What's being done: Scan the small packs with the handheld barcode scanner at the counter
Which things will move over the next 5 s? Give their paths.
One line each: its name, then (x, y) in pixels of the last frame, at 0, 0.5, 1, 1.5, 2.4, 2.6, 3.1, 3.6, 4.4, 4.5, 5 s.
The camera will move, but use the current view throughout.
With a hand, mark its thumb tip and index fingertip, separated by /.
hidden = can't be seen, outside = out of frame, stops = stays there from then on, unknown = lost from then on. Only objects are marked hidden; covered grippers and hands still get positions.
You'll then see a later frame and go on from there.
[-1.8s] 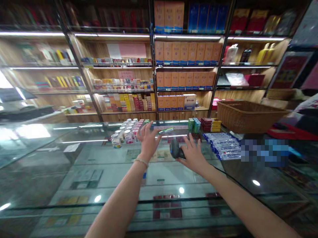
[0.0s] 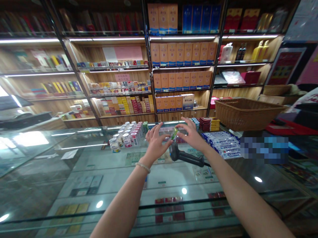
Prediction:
small green gum pack: (175, 134) (170, 133) (165, 132) (149, 136) (146, 139) (146, 139) (146, 140) (146, 138) (144, 133) stops
left hand: (171, 140)/(170, 137) (170, 138)/(166, 136) (166, 135)/(162, 133) (149, 142)/(145, 142) (146, 144)/(144, 142) (144, 144)/(142, 140) (143, 142)/(143, 137) (141, 140)/(143, 136) (142, 141)/(141, 134) stops
right hand: (176, 133)/(175, 128) (176, 132)/(176, 129) (170, 129)/(170, 126) (151, 135)/(151, 134) (148, 137)/(148, 135) (148, 138)/(147, 133) (148, 138)/(149, 136) (147, 136)/(149, 135) (145, 130)/(146, 129) (145, 130)/(146, 129) (148, 134)/(143, 128)

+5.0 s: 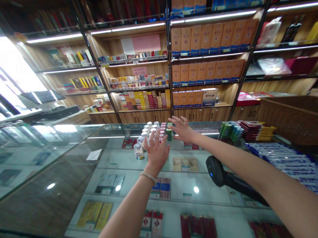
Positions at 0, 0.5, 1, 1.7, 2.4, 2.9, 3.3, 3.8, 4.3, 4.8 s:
left hand: (168, 145)/(167, 137) (169, 146)/(168, 137) (169, 146)/(168, 137) (170, 145)/(168, 137) (174, 146)/(171, 134) (180, 146)/(179, 136) (185, 147)/(185, 138) (191, 139)/(191, 129) (222, 130)/(220, 121) (227, 128)/(227, 117)
right hand: (174, 137)/(168, 129) (172, 139)/(170, 129) (169, 139)/(170, 130) (170, 138)/(169, 129) (181, 137)/(175, 125) (210, 137)/(202, 126) (230, 144)/(223, 132) (247, 135)/(241, 123) (255, 130)/(250, 120) (249, 133)/(246, 121)

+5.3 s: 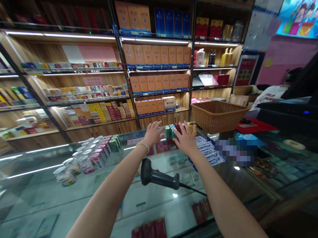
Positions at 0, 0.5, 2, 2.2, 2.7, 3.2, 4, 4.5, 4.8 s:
small green gum pack: (168, 134) (168, 134) (168, 145) (169, 147) (169, 149) (163, 145) (149, 147) (148, 151) (148, 151)
left hand: (163, 136)/(166, 127) (166, 134)/(168, 128) (166, 143)/(167, 141) (167, 146)/(168, 143) (166, 146)/(167, 144) (158, 149)/(159, 140) (139, 153)/(140, 151) (139, 153)/(141, 154) (137, 151)/(140, 152)
right hand: (174, 138)/(173, 130) (175, 138)/(173, 130) (173, 143)/(172, 136) (172, 147)/(172, 142) (171, 147)/(172, 146) (164, 143)/(165, 142) (152, 151)/(155, 148) (155, 151)/(153, 146) (155, 150)/(152, 145)

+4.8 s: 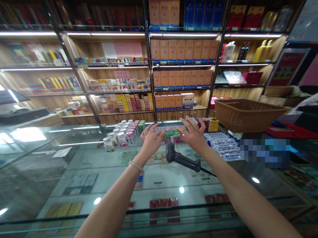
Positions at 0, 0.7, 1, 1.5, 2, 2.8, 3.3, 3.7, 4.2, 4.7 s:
black handheld barcode scanner: (180, 158) (180, 158) (180, 158) (178, 158) (184, 142) (175, 149) (173, 152) (174, 151) (179, 148) (179, 150)
small green gum pack: (172, 134) (171, 134) (170, 132) (165, 131) (161, 131) stops
left hand: (163, 132)/(164, 134) (163, 138)/(164, 134) (162, 136)/(163, 132) (159, 136)/(159, 132) (155, 135)/(156, 132) stops
right hand: (179, 133)/(177, 129) (179, 135)/(178, 131) (177, 133)/(176, 123) (170, 167)/(177, 149) (176, 146)/(178, 143) (167, 158)/(167, 145) (167, 162)/(167, 150) (168, 160)/(168, 148) (177, 153)/(176, 143) (174, 156)/(176, 146)

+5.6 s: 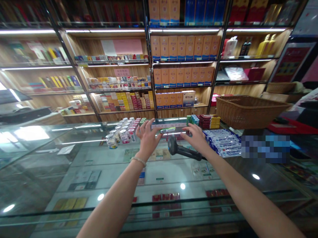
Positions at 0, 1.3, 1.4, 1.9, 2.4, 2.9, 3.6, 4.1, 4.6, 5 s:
small green gum pack: (168, 130) (175, 132) (175, 132) (170, 127) (152, 133) (145, 132) (142, 134) (140, 138) stops
left hand: (161, 133)/(162, 130) (171, 138)/(170, 132) (172, 138)/(170, 132) (167, 132)/(166, 127) (155, 138)/(150, 136) (149, 137)/(143, 137) (140, 141)/(137, 129) (134, 141)/(137, 134) stops
right hand: (181, 134)/(182, 131) (180, 134)/(181, 129) (180, 134)/(181, 129) (175, 127)/(175, 121) (159, 131)/(154, 126) (150, 132)/(150, 127) (144, 131)/(145, 130) (143, 136)/(143, 135) (142, 141)/(142, 131) (144, 143)/(142, 133)

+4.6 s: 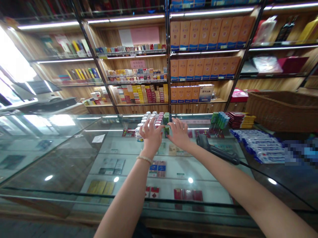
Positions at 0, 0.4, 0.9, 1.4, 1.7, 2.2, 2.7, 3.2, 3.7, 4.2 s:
small green gum pack: (167, 131) (167, 131) (166, 130) (166, 127) (165, 125) stops
left hand: (160, 133)/(164, 128) (160, 133)/(164, 128) (161, 134)/(165, 126) (163, 136)/(163, 124) (162, 137)/(161, 124) (162, 136)/(161, 123) (162, 136)/(160, 124) (163, 134)/(160, 123) (166, 133)/(164, 122) (173, 130)/(172, 121)
right hand: (168, 134)/(168, 125) (169, 137)/(168, 126) (170, 133)/(168, 124) (169, 130)/(167, 122) (169, 129)/(167, 120) (169, 128)/(167, 119) (167, 129)/(167, 117) (166, 129)/(165, 116) (174, 126)/(173, 114) (183, 125)/(183, 112)

